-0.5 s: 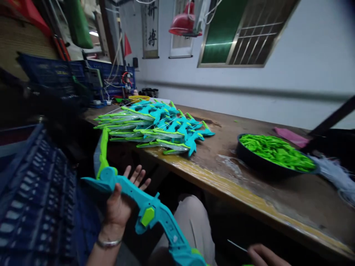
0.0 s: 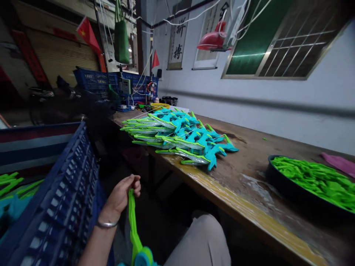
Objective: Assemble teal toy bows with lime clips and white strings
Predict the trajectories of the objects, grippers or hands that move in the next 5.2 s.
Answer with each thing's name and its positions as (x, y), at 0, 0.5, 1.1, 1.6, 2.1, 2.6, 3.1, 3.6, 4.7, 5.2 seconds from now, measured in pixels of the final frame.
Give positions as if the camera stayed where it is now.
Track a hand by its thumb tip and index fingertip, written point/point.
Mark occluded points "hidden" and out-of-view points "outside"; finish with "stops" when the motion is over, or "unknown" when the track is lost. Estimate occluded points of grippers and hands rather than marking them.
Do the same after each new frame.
teal toy bow with lime tips: (136, 244) (164, 236) (161, 231) (165, 244) (145, 228) (156, 213) (169, 224) (167, 228) (167, 227) (166, 207)
white bow string: hidden hidden (165, 207) (155, 223) (153, 226) (151, 221) (232, 250) (176, 202) (174, 208) (177, 207)
left hand: (134, 176)/(139, 176) (168, 195)/(168, 185) (157, 193)/(163, 195) (141, 207)/(147, 219) (143, 210)/(146, 220) (151, 200)/(156, 212) (168, 196)/(173, 200) (174, 199)/(173, 211) (173, 200)/(172, 213) (179, 202)/(175, 211)

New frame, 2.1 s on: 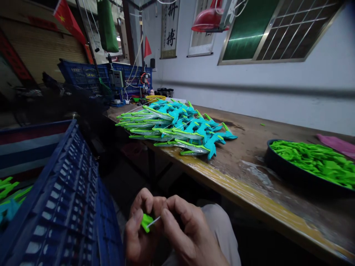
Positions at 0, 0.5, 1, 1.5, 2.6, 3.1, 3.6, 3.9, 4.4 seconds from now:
teal toy bow with lime tips: (146, 223) (156, 207) (171, 217) (169, 222) (169, 220) (167, 200) (167, 201) (164, 198) (165, 199)
white bow string: (155, 221) (152, 215) (238, 238) (177, 194) (176, 200) stops
left hand: (142, 206)/(147, 215) (150, 195)/(157, 206) (169, 188)/(174, 192) (175, 191)/(175, 203) (174, 192)/(174, 205) (180, 194)/(176, 203) (180, 196)/(179, 205) (174, 195)/(175, 201) (177, 197)/(175, 199)
right hand: (159, 208)/(159, 226) (162, 214)/(155, 203) (178, 189)/(175, 201) (183, 195)/(181, 204) (178, 201)/(180, 208) (182, 198)/(184, 207) (182, 197)/(183, 205) (185, 198)/(179, 205) (180, 200)/(181, 211)

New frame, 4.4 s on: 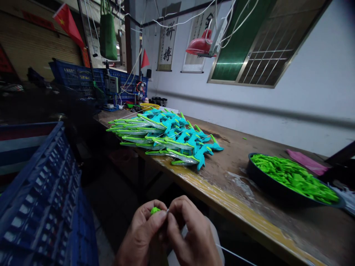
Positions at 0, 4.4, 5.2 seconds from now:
teal toy bow with lime tips: hidden (193, 137) (221, 190)
lime plastic clip: hidden (342, 202) (297, 228)
left hand: (167, 210)/(165, 212) (223, 173)/(202, 162) (239, 209)/(220, 192)
right hand: (171, 213)/(171, 225) outside/(316, 201) (296, 227)/(277, 214)

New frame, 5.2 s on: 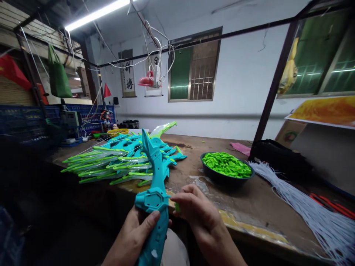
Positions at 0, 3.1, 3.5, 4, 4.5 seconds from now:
teal toy bow with lime tips: (155, 198) hidden (162, 194) (159, 200) (159, 201)
lime plastic clip: hidden (199, 167) (180, 191) (165, 206) (164, 202)
right hand: (178, 207)/(169, 202) (198, 164)/(198, 164) (182, 194)/(172, 186) (168, 201)/(165, 207) (167, 199)/(164, 188)

